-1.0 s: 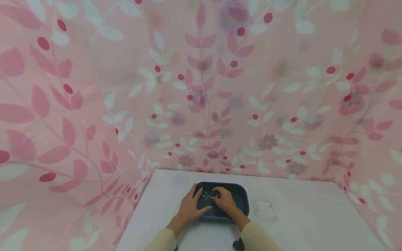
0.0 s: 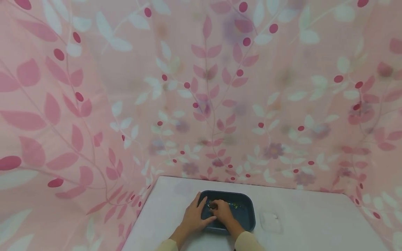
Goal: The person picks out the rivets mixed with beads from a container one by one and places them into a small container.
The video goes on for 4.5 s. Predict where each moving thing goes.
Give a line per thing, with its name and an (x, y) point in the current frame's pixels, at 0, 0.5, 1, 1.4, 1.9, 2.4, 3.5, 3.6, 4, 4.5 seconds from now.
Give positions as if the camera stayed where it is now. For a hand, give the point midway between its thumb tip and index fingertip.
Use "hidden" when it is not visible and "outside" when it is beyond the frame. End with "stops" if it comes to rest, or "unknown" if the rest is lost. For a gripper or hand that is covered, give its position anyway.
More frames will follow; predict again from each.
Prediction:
right hand: (209, 209) (208, 211) (209, 211) (210, 212) (211, 212) (210, 212) (210, 213) (210, 213) (212, 211) (218, 206)

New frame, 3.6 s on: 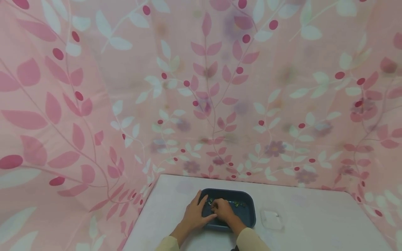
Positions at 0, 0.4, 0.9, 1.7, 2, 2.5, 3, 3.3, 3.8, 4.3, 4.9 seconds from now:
small metal rivet: hidden hidden hidden (231, 197) (236, 197) (244, 196) (252, 197) (260, 196) (271, 199) (274, 203) (273, 204)
right hand: (211, 211) (212, 209) (219, 204) (230, 200) (235, 198) (243, 198) (252, 199) (259, 198) (271, 201) (274, 206) (274, 207)

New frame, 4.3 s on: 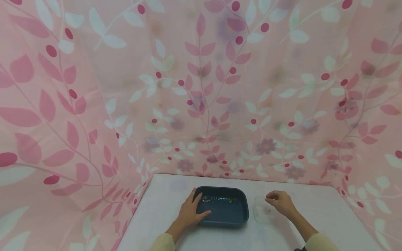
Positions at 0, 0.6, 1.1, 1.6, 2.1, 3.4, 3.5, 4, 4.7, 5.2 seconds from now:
small metal rivet: (266, 198) (265, 199) (265, 200) (264, 200) (265, 201) hidden hidden hidden hidden (260, 212)
right hand: (266, 201) (266, 202) (265, 203) (265, 203) (265, 203) (246, 188) (242, 188) (231, 193) (227, 195) (219, 196)

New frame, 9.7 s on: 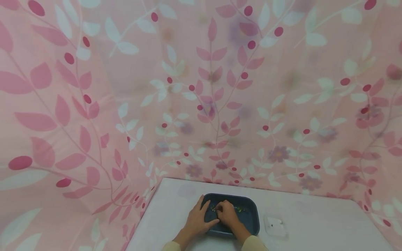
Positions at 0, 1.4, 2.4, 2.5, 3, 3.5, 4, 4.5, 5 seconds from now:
small metal rivet: hidden (229, 204) (243, 203) (245, 203) (257, 202) (268, 205) (281, 207) (281, 210) (279, 210)
right hand: (215, 212) (228, 206) (242, 205) (244, 206) (256, 205) (268, 207) (281, 210) (281, 213) (280, 214)

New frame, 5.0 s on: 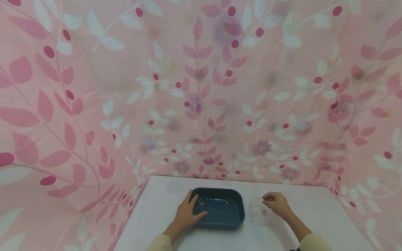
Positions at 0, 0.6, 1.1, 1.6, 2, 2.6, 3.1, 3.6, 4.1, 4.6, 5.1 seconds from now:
small metal rivet: (263, 199) (262, 200) (261, 200) (261, 201) hidden hidden hidden hidden hidden hidden (264, 210)
right hand: (263, 202) (262, 203) (262, 203) (262, 203) (262, 203) (252, 187) (240, 188) (234, 191) (234, 193) (230, 195) (223, 196)

